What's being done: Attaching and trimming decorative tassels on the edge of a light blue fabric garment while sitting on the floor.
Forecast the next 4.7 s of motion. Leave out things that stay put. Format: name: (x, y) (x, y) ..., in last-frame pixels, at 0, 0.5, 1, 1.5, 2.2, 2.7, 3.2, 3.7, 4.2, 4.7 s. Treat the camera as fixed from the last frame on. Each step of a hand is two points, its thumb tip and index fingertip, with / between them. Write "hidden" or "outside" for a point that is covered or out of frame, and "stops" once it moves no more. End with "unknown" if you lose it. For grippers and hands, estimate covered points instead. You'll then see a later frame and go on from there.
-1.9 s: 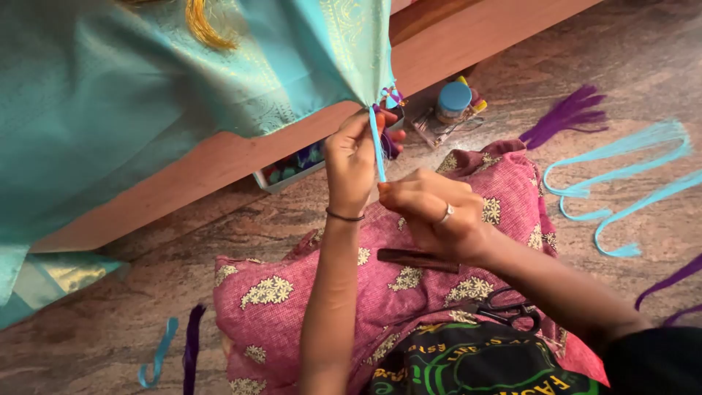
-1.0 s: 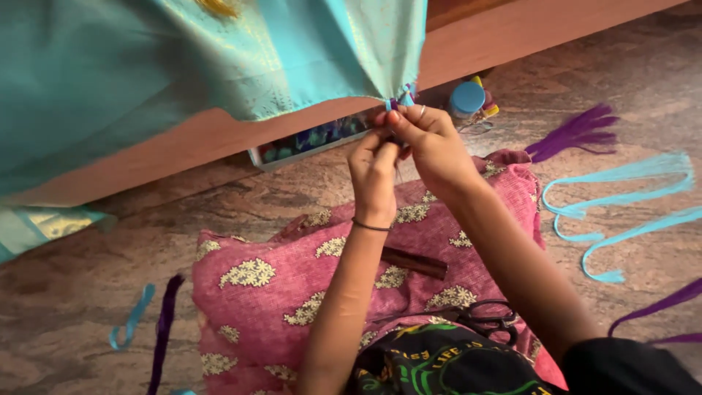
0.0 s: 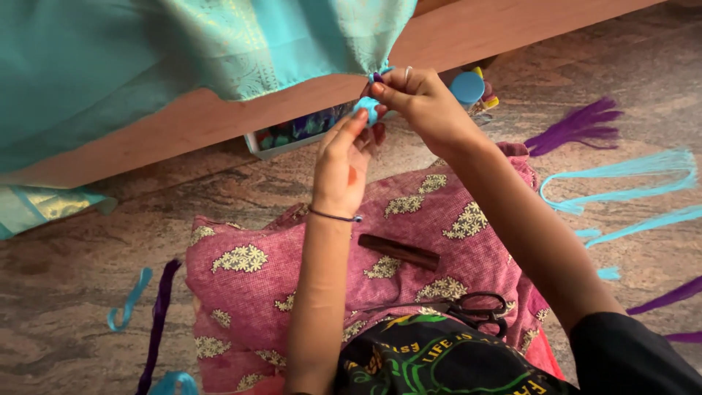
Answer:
dark brown comb: (398, 251) (398, 251) (398, 251) (398, 234) (427, 90) (449, 106) (445, 69) (463, 113) (481, 94) (466, 98)
blue and purple thread tassel: (371, 104) (378, 107) (385, 102) (379, 101) (383, 105) (381, 104) (388, 106) (386, 100) (390, 103) (385, 99)
light blue silk garment: (189, 57) (182, 51) (186, 52) (188, 49) (192, 53) (192, 42) (181, 30) (192, 34) stops
left hand: (358, 116)/(371, 105) (344, 96)/(357, 82) (381, 86)/(389, 87) (372, 76)/(382, 74) (374, 75)/(382, 74) (374, 76)/(384, 75) (377, 78)/(386, 73) (384, 78)/(390, 71) (381, 76)/(388, 78) (382, 76)/(389, 81)
right hand: (376, 89)/(366, 95) (379, 110)/(365, 120) (410, 158)/(407, 143) (399, 266)/(386, 216) (431, 104)/(412, 90) (435, 127)/(406, 120) (429, 102)/(408, 78) (432, 94)/(422, 83) (430, 86)/(418, 87) (425, 89)/(421, 93)

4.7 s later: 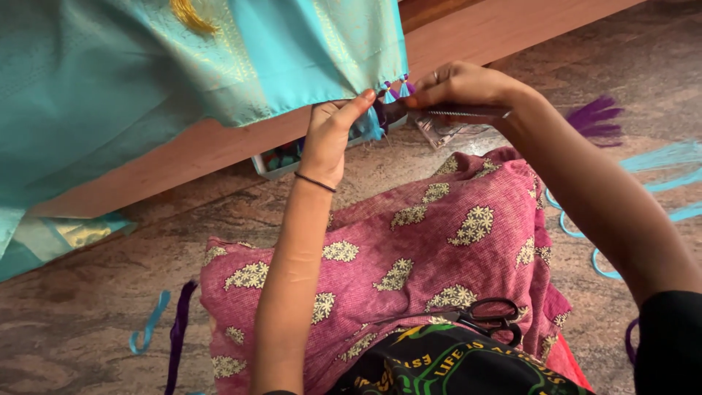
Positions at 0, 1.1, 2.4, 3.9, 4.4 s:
dark brown comb: (448, 111) (432, 121) (404, 277) (365, 232) (365, 232)
light blue silk garment: (195, 75) (191, 86) (195, 87) (185, 82) (180, 80)
left hand: (368, 96)/(376, 99) (359, 92)/(370, 93) (357, 91)/(371, 88) (364, 131)/(354, 109) (373, 123)/(364, 118)
right hand: (412, 104)/(410, 107) (437, 131)/(429, 120) (405, 256)/(407, 249) (370, 114)/(361, 116) (371, 114)/(356, 110)

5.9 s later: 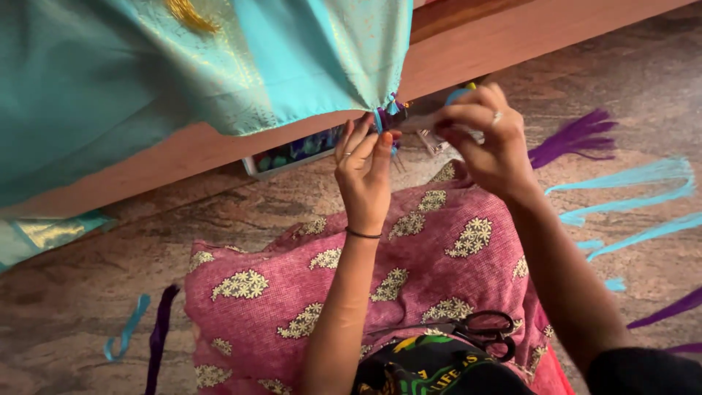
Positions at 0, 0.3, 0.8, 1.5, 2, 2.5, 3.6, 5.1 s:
dark brown comb: (437, 121) (404, 121) (411, 116) (447, 275) (447, 275) (396, 261) (453, 133) (487, 142)
blue and purple thread tassel: (381, 124) (385, 125) (386, 126) (386, 124) (384, 126) (382, 133) (384, 131) (398, 133)
light blue silk garment: (191, 77) (194, 75) (197, 73) (200, 70) (188, 77) (184, 84) (182, 97) (196, 98)
left hand: (389, 137)/(395, 134) (390, 137)/(396, 128) (391, 136)/(394, 128) (392, 137)/(397, 133) (364, 122)/(374, 126) (379, 111)/(387, 120) (376, 105)/(386, 103) (397, 113)/(401, 105)
right hand: (439, 129)/(437, 117) (421, 121)/(406, 113) (416, 116)/(409, 108) (411, 152)/(402, 144) (386, 138)/(375, 146) (388, 252)/(391, 241) (424, 139)/(422, 138) (431, 113)/(427, 117)

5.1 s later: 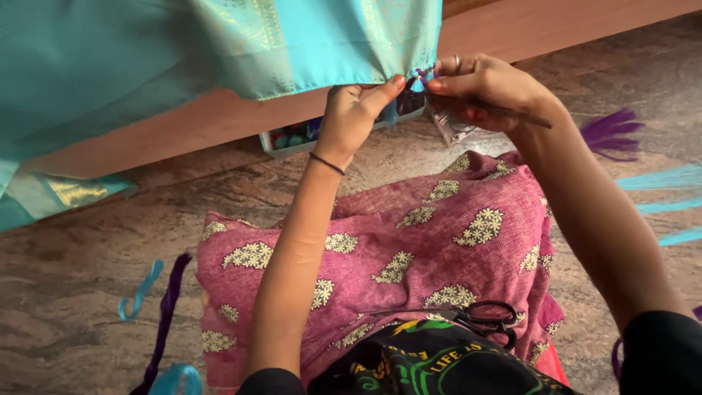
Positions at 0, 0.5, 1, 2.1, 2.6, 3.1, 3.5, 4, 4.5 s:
dark brown comb: (483, 108) (479, 111) (475, 122) (443, 122) (410, 253) stops
blue and purple thread tassel: (399, 103) (393, 103) (395, 106) (385, 107) (393, 103) (387, 93) (389, 99) (384, 95) hidden
light blue silk garment: (204, 55) (201, 52) (198, 51) (201, 56) (202, 50) (193, 44) (194, 46) (190, 44) (181, 44)
left hand: (399, 83)/(404, 75) (393, 80)/(402, 78) (393, 82)/(401, 80) (385, 77)/(397, 91) (395, 99)/(407, 99) (387, 108)/(388, 99) (379, 87)/(387, 104) (385, 90)/(392, 95) (389, 104)/(387, 91)
right hand: (433, 85)/(429, 89) (430, 101)/(417, 96) (431, 114)/(416, 108) (429, 130)/(425, 121) (425, 174)/(416, 169) (386, 91)/(378, 101) (389, 103)/(377, 108) (386, 110)/(375, 107) (351, 20)/(354, 3)

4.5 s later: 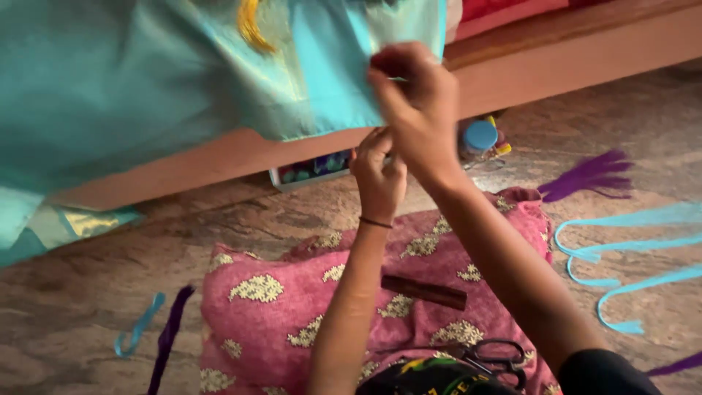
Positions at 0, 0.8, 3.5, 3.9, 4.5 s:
light blue silk garment: (214, 82) (195, 87) (236, 89) (237, 85) (225, 84)
thin gold thread strand: hidden (259, 40) hidden hidden (618, 331)
left hand: (403, 141)/(401, 129) (404, 141)/(389, 133) (403, 122)/(402, 127) stops
right hand: (376, 69)/(380, 55) (273, 41)/(266, 34) unknown

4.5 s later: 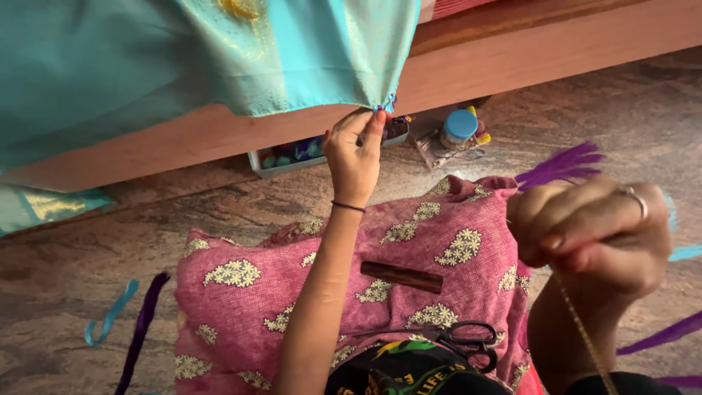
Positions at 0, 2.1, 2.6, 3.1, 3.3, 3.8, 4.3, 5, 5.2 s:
blue and purple thread tassel: (381, 113) (383, 117) (385, 121) (392, 149) (393, 139) (389, 138) (385, 138) (382, 142) (383, 143)
light blue silk garment: (197, 64) (215, 88) (211, 89) (205, 68) (199, 60) (197, 54) (185, 60) (190, 48) (197, 52)
thin gold thread strand: (581, 327) hidden hidden (406, 128) (403, 123) hidden hidden hidden hidden
left hand: (382, 113)/(383, 117) (386, 118)/(386, 119) (387, 119)/(388, 120) (395, 129)/(403, 130) (396, 128)/(403, 131) (396, 128)/(394, 128) (383, 126)/(390, 117) (394, 128)/(384, 126) (393, 130)/(386, 124)

